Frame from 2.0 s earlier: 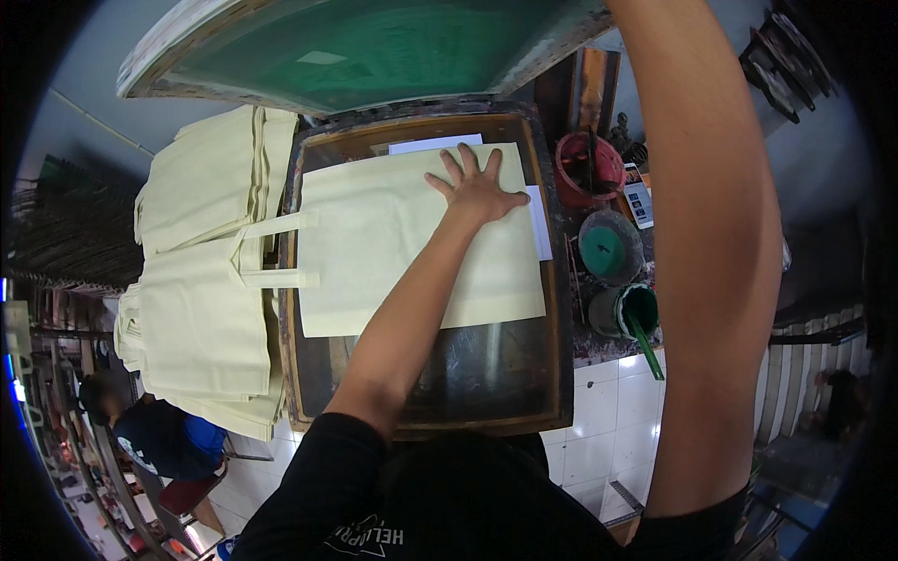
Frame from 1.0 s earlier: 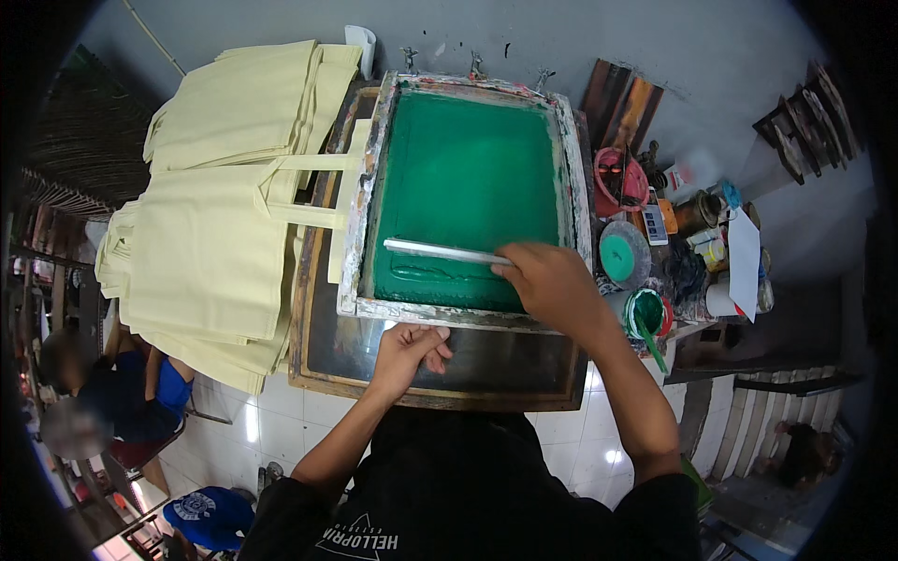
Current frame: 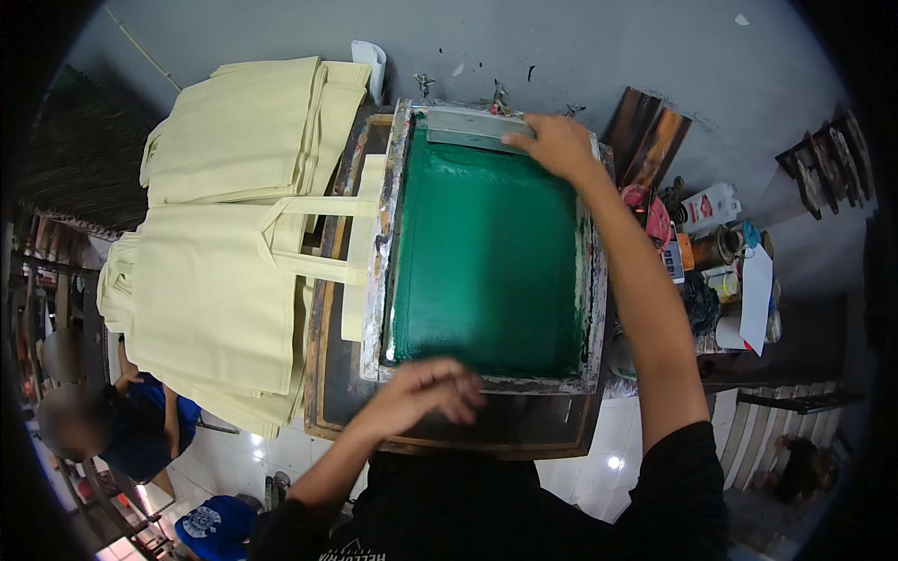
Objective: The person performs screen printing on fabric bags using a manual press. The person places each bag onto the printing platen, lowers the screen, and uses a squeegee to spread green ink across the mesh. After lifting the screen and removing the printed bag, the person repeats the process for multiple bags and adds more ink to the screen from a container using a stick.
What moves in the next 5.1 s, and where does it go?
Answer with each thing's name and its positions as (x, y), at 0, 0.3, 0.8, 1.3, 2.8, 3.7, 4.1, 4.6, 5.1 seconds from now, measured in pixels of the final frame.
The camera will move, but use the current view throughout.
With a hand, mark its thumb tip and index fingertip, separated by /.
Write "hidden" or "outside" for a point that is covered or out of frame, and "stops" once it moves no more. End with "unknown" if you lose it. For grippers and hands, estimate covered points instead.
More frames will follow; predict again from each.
green mesh printing screen frame: (488, 247) (488, 247) (488, 247) (488, 247) (566, 35) (560, 44) (557, 44) (512, 37) (510, 38)
metal squeegee: (483, 132) (480, 155) (473, 255) (471, 356) outside (700, 1) hidden hidden hidden
cream fabric tote bag: (358, 245) (358, 245) (358, 245) (358, 245) (156, 304) (105, 393) hidden hidden hidden
cream fabric tote bag: hidden hidden hidden hidden hidden (207, 313) (379, 258) (448, 262) (454, 262)
left hand: (458, 375)/(473, 373) (454, 161)/(449, 136) (440, 257)/(435, 244) (428, 385)/(407, 336) (121, 264)/(101, 249) (217, 244)/(220, 226) (447, 177)/(468, 159) (542, 196)/(549, 184) (541, 232)/(547, 219)
right hand: (503, 141)/(528, 134) (487, 171)/(524, 162) (487, 272)/(527, 258) (501, 369)/(516, 361) unknown

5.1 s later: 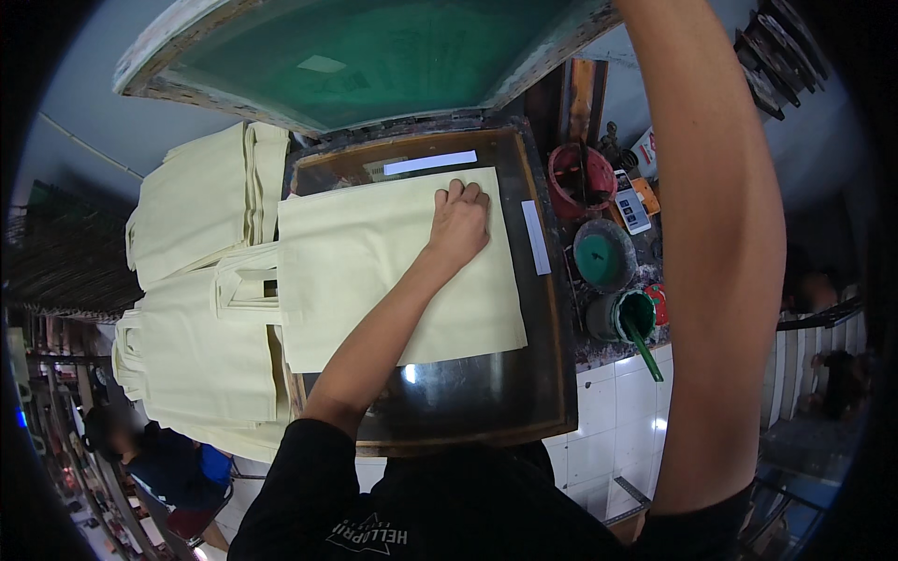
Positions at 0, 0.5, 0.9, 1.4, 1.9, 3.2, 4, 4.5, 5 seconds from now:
green mesh printing screen frame: (372, 56) (383, 53) (368, 56) (361, 54) (364, 57) (400, 292) (359, 264) stops
metal squeegee: hidden hidden hidden hidden hidden (404, 318) (436, 364) stops
white tub of green ink: (622, 316) (622, 316) (622, 316) (622, 316) (622, 316) (622, 316) (622, 316) (637, 344) (462, 396)
green ink stick: (644, 351) (644, 351) (644, 351) (644, 351) (644, 351) (644, 351) (644, 351) (664, 378) (542, 446)
cream fabric tote bag: (398, 271) (402, 267) (399, 268) (406, 262) (409, 262) (297, 286) stops
left hand: (476, 220)/(480, 206) (484, 226)/(485, 212) (483, 219)/(488, 208) (514, 220)/(487, 173) (523, 221)/(489, 170) (394, 388)/(407, 384) (447, 419)/(460, 418) (517, 423)/(520, 389) (475, 441)/(423, 345)
right hand: outside outside outside outside outside (459, 332)/(462, 315) (595, 359)/(628, 347) (610, 362)/(658, 331) (518, 479)/(546, 402)

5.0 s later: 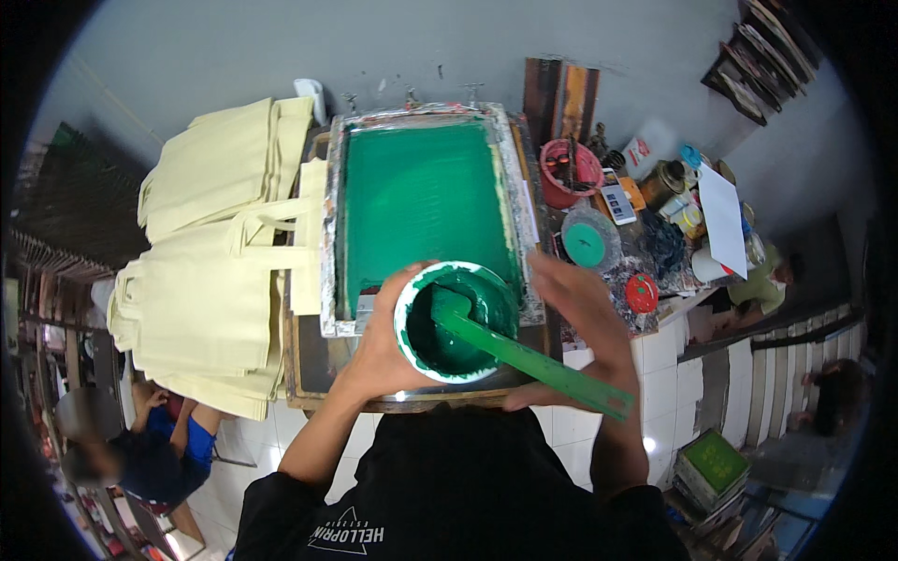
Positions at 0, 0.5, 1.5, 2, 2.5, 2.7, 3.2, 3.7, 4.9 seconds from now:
metal squeegee: (376, 307) (376, 307) (376, 307) (376, 307) (376, 307) (376, 307) (376, 307) (376, 307) (390, 147)
white tub of green ink: (455, 321) (409, 329) (410, 224) (369, 207) (271, 238) (275, 247) (425, 234) (610, 297) (598, 293)
green ink stick: (530, 360) (437, 390) (492, 209) (509, 142) (372, 193) (384, 182) (531, 194) (672, 291) (623, 282)
left hand: (464, 379)/(423, 267) (418, 356)/(358, 290) (428, 267)/(368, 200) (366, 249)/(327, 183) (309, 273)/(232, 230) (312, 282)/(237, 237) (432, 278)/(381, 204) (541, 339)/(541, 259) (373, 167)/(371, 158)
right hand: (506, 398)/(532, 296) (470, 419)/(482, 391) (571, 199)/(551, 211) (544, 148)/(536, 148) (397, 246)/(383, 228) (422, 209)/(419, 196) (587, 168)/(579, 169) (584, 319)/(625, 291) (450, 161)/(467, 156)

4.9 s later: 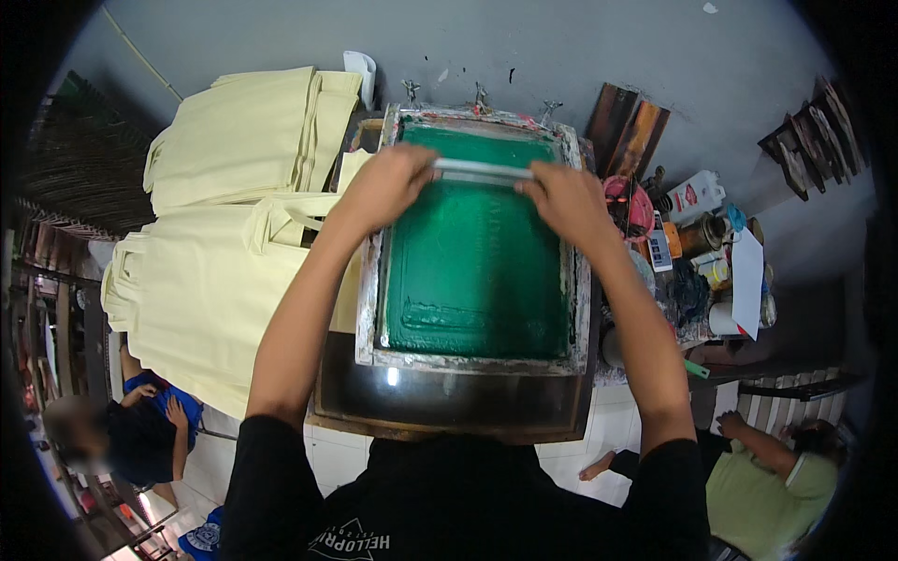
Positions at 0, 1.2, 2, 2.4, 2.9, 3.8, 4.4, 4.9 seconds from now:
green mesh printing screen frame: (477, 238) (477, 238) (477, 238) (482, 155) (502, 59) (507, 48) (506, 45) (515, 52)
metal squeegee: (477, 173) (468, 254) (467, 337) (536, 98) hidden hidden hidden hidden
cream fabric tote bag: (351, 175) (351, 175) (351, 175) (469, 274) (456, 253) (182, 410) (182, 410) hidden
left hand: (436, 177)/(433, 165) (429, 255)/(426, 245) (409, 369)/(362, 301) (363, 261)/(316, 215) (319, 233)/(306, 227) (501, 222)/(507, 213) (565, 229)/(551, 186) (571, 229)/(553, 181)
right hand: (521, 188)/(539, 185) (494, 263)/(529, 256) (520, 351)/(522, 335) (633, 147)/(650, 130) outside outside outside outside

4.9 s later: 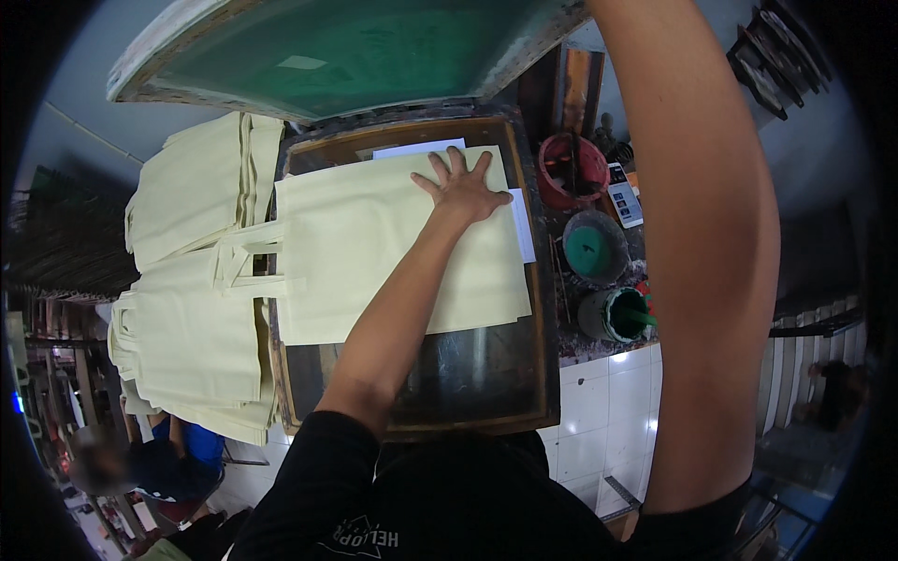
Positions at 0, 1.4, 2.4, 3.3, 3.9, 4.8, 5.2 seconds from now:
green mesh printing screen frame: (351, 49) (412, 237) (403, 241) (378, 230) (312, 86) (347, 55) (343, 48)
metal squeegee: hidden (381, 147) (385, 218) (385, 340) hidden hidden hidden
cream fabric tote bag: (401, 245) (268, 226) (268, 226) (268, 226) (375, 252) (163, 383) (163, 383)
left hand: (511, 199)/(483, 155) (400, 375)/(419, 375) (353, 227)/(346, 217) (339, 369)/(242, 323) (296, 270)/(277, 264) (443, 201)/(443, 193) (453, 197)/(453, 189)
right hand: outside (407, 153)/(425, 132) (405, 230)/(444, 207) (450, 334)/(437, 314) outside outside outside

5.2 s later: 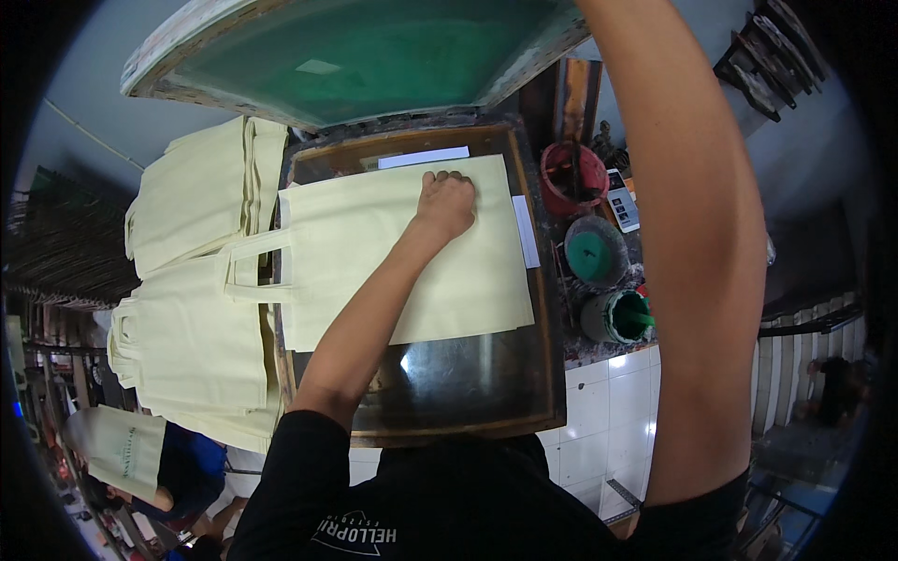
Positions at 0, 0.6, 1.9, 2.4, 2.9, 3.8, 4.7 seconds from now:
green mesh printing screen frame: (365, 56) (368, 58) (416, 240) (416, 244) (401, 245) (401, 245) (367, 77)
metal squeegee: hidden hidden (406, 340) (386, 153) (382, 165) (406, 341) hidden
cream fabric tote bag: (407, 252) (407, 255) (294, 270) (294, 270) (294, 270) (294, 270) (400, 252)
left hand: (459, 205)/(459, 197) (514, 208)/(490, 166) (415, 379)/(425, 386) (404, 385)/(422, 384) (359, 188)/(350, 171) (376, 370)/(359, 333) (311, 289)/(297, 280)
right hand: outside outside (438, 343)/(464, 330) (409, 159)/(430, 139) (399, 176)/(435, 154) (434, 346)/(459, 333) outside

